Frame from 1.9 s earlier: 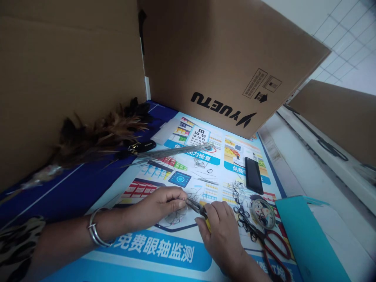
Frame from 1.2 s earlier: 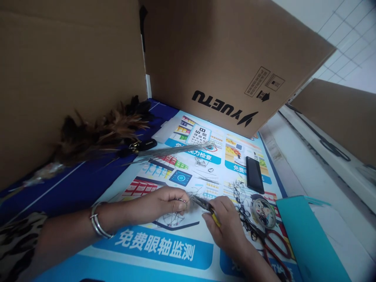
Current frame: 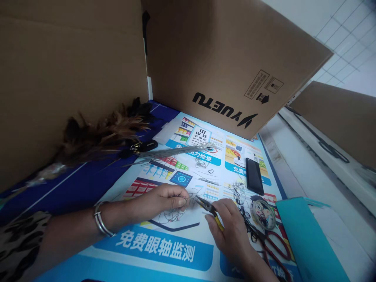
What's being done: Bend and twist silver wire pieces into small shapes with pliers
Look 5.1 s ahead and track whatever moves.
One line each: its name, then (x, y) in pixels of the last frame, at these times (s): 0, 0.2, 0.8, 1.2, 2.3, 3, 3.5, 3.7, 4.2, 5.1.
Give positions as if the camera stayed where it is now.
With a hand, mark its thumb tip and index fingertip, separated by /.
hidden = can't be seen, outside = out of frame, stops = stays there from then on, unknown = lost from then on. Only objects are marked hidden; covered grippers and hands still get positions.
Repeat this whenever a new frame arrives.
yellow-handled pliers: (213, 211) (210, 214) (209, 207) (205, 205) (213, 198) (203, 201) (202, 203) (203, 202) (202, 203) (202, 207)
small bent silver wire piece: (190, 199) (188, 202) (187, 194) (186, 190) (185, 184) (185, 189) (184, 190) (185, 191) (184, 193) (184, 199)
left hand: (188, 201)/(186, 208) (188, 205)/(186, 213) (188, 194)/(188, 201) (185, 190)/(188, 196) (185, 184)/(183, 192) (185, 189)/(188, 195) (185, 190)/(184, 198) (185, 191)/(184, 199) (186, 194)/(183, 201) (185, 203)/(181, 209)
right hand: (211, 218)/(211, 209) (208, 219)/(208, 210) (205, 213)/(207, 204) (202, 210)/(204, 204) (207, 203)/(209, 194) (199, 207)/(202, 198) (199, 207)/(202, 201) (200, 207)/(202, 202) (200, 208)/(203, 205) (198, 213)/(201, 208)

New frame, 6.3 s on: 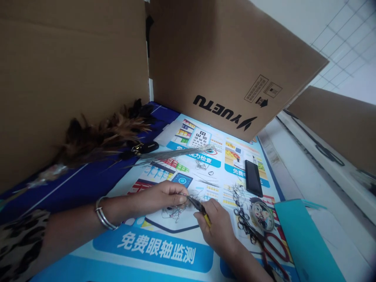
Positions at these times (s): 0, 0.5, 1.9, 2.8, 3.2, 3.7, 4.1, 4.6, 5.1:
small bent silver wire piece: (186, 197) (186, 195) (186, 193) (185, 187) (186, 190) (188, 191) (189, 191) (190, 193) (188, 197)
left hand: (189, 198)/(185, 205) (187, 196)/(186, 202) (186, 193)/(187, 198) (183, 186)/(185, 191) (186, 189)/(186, 194) (186, 193)/(189, 193) (187, 195)/(190, 192) (187, 198)/(190, 196) (187, 199)/(191, 201)
right hand: (198, 213)/(201, 213) (197, 214)/(200, 213) (199, 211)/(201, 209) (201, 210)/(201, 204) (202, 208)/(202, 206) stops

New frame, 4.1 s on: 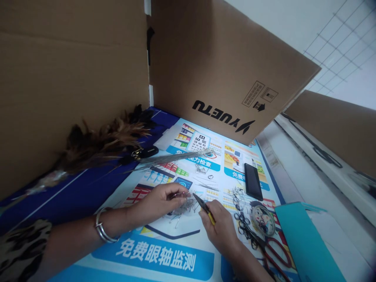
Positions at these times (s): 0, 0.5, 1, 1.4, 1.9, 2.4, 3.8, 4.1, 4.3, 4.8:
yellow-handled pliers: (207, 211) (207, 212) (206, 213) (206, 212) (206, 213) (206, 213) (199, 213) (200, 213) stops
left hand: (186, 199)/(189, 197) (186, 203)/(190, 201) (186, 204)/(191, 206) (188, 202)/(189, 202) (189, 203)/(189, 206) (188, 201)/(187, 204) (180, 197)/(181, 202) (180, 198)/(181, 202) (181, 198)/(181, 203) (187, 200)/(186, 201)
right hand: (203, 212)/(204, 212) (201, 213)/(202, 213) (202, 214)/(202, 213) (201, 214)/(202, 214) (201, 214)/(201, 215) (200, 214)/(201, 216) (195, 217)/(197, 211) (196, 217)/(197, 212) stops

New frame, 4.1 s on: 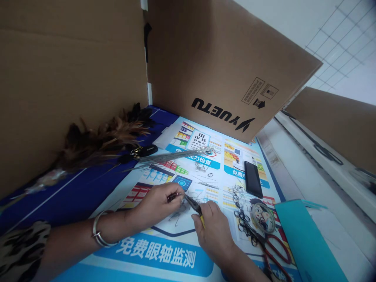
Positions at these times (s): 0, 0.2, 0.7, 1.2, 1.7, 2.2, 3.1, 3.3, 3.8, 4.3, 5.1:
left hand: (180, 196)/(181, 200) (181, 196)/(181, 201) (187, 198)/(186, 199) (185, 197)/(185, 201) (183, 198)/(184, 201) (187, 200)/(185, 201) (182, 197)/(185, 200) (183, 197)/(184, 200) (182, 198)/(184, 200) (186, 202)/(186, 201) (185, 202)/(184, 204)

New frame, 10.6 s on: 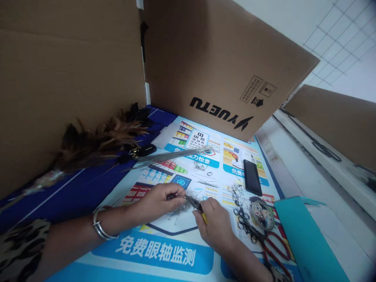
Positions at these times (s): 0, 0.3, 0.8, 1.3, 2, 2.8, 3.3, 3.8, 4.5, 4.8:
yellow-handled pliers: (200, 208) (209, 205) (209, 208) (202, 212) (209, 203) (207, 206) (207, 207) (205, 209) (208, 209) (210, 207)
small bent silver wire piece: (184, 196) (185, 190) (179, 182) (180, 183) (182, 186) (186, 195) (178, 196) (179, 196) (182, 194) (183, 191)
left hand: (184, 199)/(183, 201) (184, 192)/(182, 196) (180, 182)/(178, 185) (180, 182)/(178, 185) (182, 186)/(180, 190) (186, 203)/(185, 205) (184, 198)/(181, 201) (183, 199)/(181, 202) (185, 195)/(184, 196) (185, 193)/(183, 193)
right hand: (197, 212)/(200, 212) (203, 206)/(204, 206) (204, 215)/(206, 208) (200, 219)/(202, 213) (205, 205)/(206, 201) (203, 208)/(206, 207) (203, 209)/(204, 207) (200, 213)/(200, 208) (202, 209)/(202, 209) (204, 207)/(203, 208)

